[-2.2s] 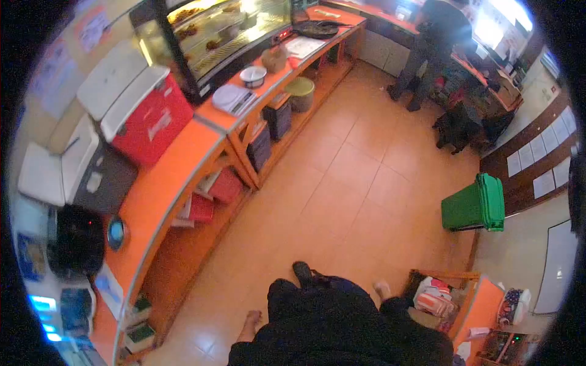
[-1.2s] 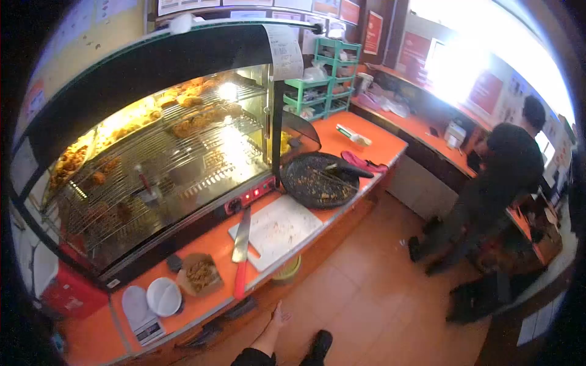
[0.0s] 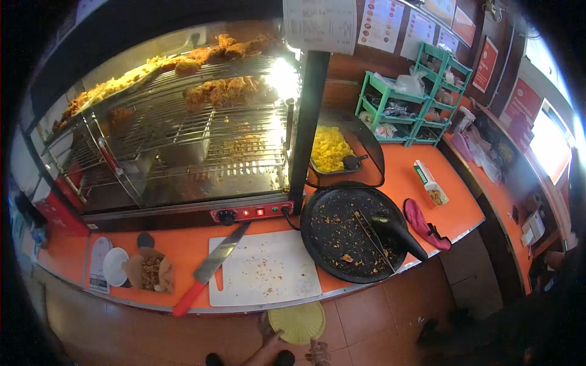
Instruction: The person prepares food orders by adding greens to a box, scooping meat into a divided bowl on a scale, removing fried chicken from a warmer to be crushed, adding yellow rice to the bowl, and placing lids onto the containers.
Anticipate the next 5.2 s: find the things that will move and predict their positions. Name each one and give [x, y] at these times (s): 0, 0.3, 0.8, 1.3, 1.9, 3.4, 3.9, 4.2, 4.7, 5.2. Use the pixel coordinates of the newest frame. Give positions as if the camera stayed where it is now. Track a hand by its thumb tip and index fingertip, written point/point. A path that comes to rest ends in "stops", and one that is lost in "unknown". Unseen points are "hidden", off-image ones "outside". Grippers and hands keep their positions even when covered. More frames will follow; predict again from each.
translucent plastic tub of greens: [291, 328] [300, 348] [269, 358] outside outside outside outside [189, 364] [169, 342] [169, 334]
round yellow ribbed lid: [297, 322] [311, 344] [359, 313] [334, 237] [323, 245] stops
serving spoon for greens: hidden hidden hidden hidden hidden hidden hidden hidden [120, 336] [132, 267]
left hand: [283, 325]/[285, 325] [281, 345]/[282, 346] outside outside outside outside outside outside outside [110, 363]/[110, 359]
right hand: [308, 333]/[308, 330] [324, 344]/[322, 340] [405, 324]/[405, 314] [365, 251]/[386, 249] [149, 363]/[142, 361] [136, 359]/[135, 356] [145, 363]/[148, 361] [143, 365]/[148, 365] [122, 330]/[126, 329] [147, 262]/[145, 259]

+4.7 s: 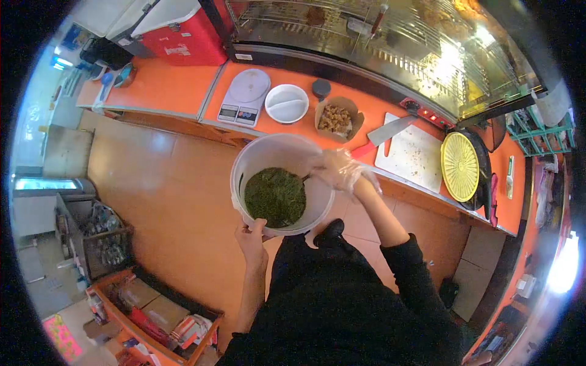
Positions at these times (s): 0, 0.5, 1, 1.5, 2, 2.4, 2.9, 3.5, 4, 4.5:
translucent plastic tub of greens: [282, 185] [283, 177] [288, 196] [293, 205] [293, 185] [297, 183] [319, 202] [372, 229] [372, 217] hidden
round yellow ribbed lid: [460, 167] [460, 167] [460, 167] [460, 167] [460, 167] [460, 167] [460, 167] [429, 207] [380, 207] hidden
serving spoon for greens: [302, 179] [345, 115] [334, 132] [321, 151] [307, 170] [343, 118] [324, 206] hidden hidden hidden
left hand: [262, 221]/[259, 214] [263, 210]/[260, 205] [265, 230]/[262, 225] [270, 238]/[267, 232] [273, 215]/[271, 212] [278, 213]/[274, 206] [296, 225]/[293, 221] [355, 214]/[354, 222] [365, 213]/[363, 211] [352, 175]/[353, 177]
right hand: [316, 173]/[313, 171] [372, 118]/[370, 115] [274, 187]/[274, 181] [289, 202]/[287, 201] [330, 161]/[327, 160] [362, 120]/[360, 113] [359, 185]/[362, 180] [433, 239]/[442, 241] [401, 234]/[405, 235] [360, 253]/[358, 256]

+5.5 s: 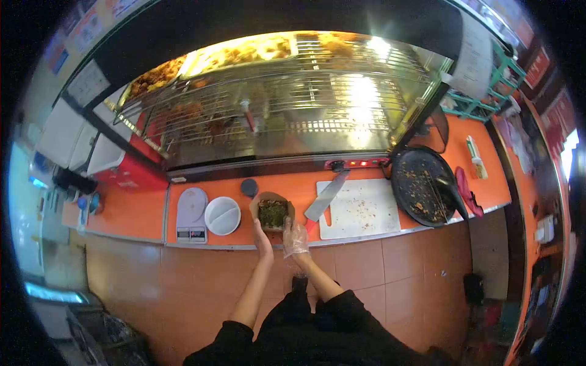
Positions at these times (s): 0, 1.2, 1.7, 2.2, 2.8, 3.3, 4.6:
brown paper food box: [272, 213] [463, 148] stops
left hand: [257, 222]/[255, 219] [455, 151]/[452, 155] [459, 152]/[452, 153] [462, 167]/[459, 167] [447, 245]/[446, 241] [379, 288]/[383, 288] [224, 173]/[217, 170]
right hand: [288, 220]/[291, 224] [475, 153]/[472, 155] [525, 87]/[525, 86] [512, 67]/[513, 68] [475, 137]/[473, 138] [453, 153]/[457, 162] [412, 123]/[415, 120]

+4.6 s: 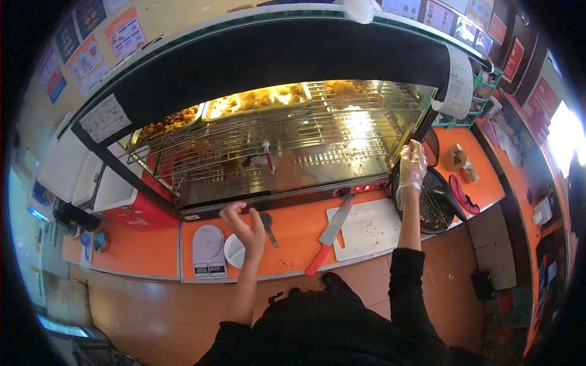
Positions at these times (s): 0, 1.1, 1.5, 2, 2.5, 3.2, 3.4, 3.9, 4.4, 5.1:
sliding glass warmer door: [339, 137] [343, 134] [322, 134] [208, 161] stops
steel pan of shredded meat: [316, 161] [316, 161] [316, 161] [314, 154] [320, 156] [334, 153] [343, 163] [307, 224] [300, 228] [299, 228]
steel pan lid: hidden hidden hidden [312, 142] [318, 143] [330, 133] [340, 151] [305, 219] [299, 225] [325, 174]
left hand: [251, 209]/[244, 207] [255, 253]/[249, 250] [282, 248]/[274, 245] [307, 239]/[304, 236] [315, 189]/[314, 186] [306, 154]/[307, 154] [322, 165]/[318, 162] [291, 243]/[286, 238] [279, 246]/[274, 243] [302, 190]/[303, 191]
right hand: [410, 147]/[412, 144] [318, 183]/[310, 164] [306, 184]/[296, 164] [340, 147]/[337, 148] [351, 142]/[345, 142] [363, 143]/[362, 140] [371, 155]/[369, 150] [335, 227]/[337, 222] [330, 233]/[334, 231] [352, 180]/[352, 179]

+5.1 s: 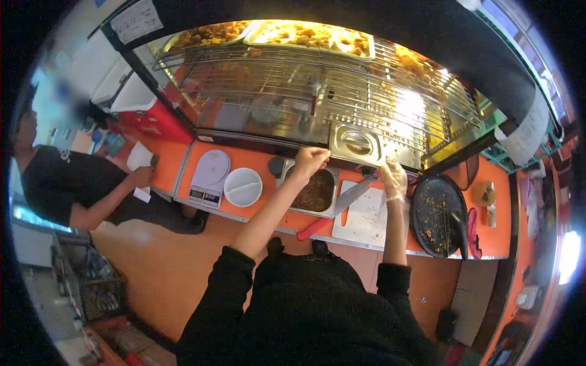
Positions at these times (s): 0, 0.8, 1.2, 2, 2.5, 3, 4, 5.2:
white divided bowl: [243, 188] [243, 187] [203, 162] stops
black measuring scoop: [276, 167] [284, 167] [274, 167] [243, 171] [307, 179] [292, 177] [297, 192] [302, 192]
left hand: [328, 151]/[328, 153] [241, 201]/[244, 196] [194, 172]/[196, 164] [214, 198]/[189, 178] [262, 204]/[256, 180] [279, 205]/[279, 186] [275, 203]/[272, 199] [222, 218]/[226, 218]
right hand: [382, 164]/[382, 163] [289, 164]/[281, 164] [269, 176]/[275, 177] [255, 188]/[258, 186] [305, 194]/[303, 188] [300, 201]/[293, 191] [322, 185]/[318, 193] [332, 201]/[330, 206]

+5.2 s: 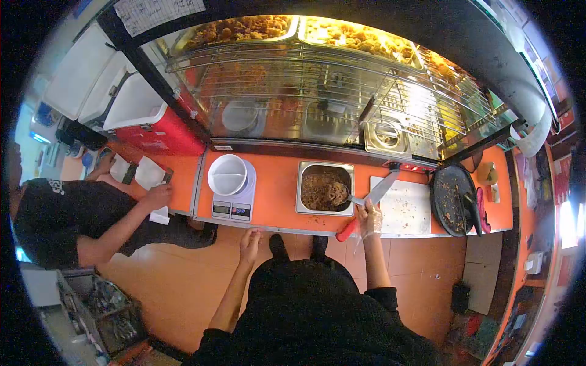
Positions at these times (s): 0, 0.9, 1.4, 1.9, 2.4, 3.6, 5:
black measuring scoop: [338, 193] [339, 188] [344, 185] [286, 159] [217, 167] [209, 171] [326, 179]
left hand: [258, 232]/[261, 231] [226, 233]/[230, 232] [211, 228]/[212, 226] [202, 204]/[202, 202] [218, 194]/[208, 183] [215, 196]/[210, 187] [201, 222]/[201, 219]
right hand: [369, 198]/[368, 204] [371, 190]/[370, 197] [377, 188]/[373, 196] [327, 150]/[326, 160] [232, 164]/[232, 163] [224, 174]/[220, 172] [348, 188]/[344, 189]

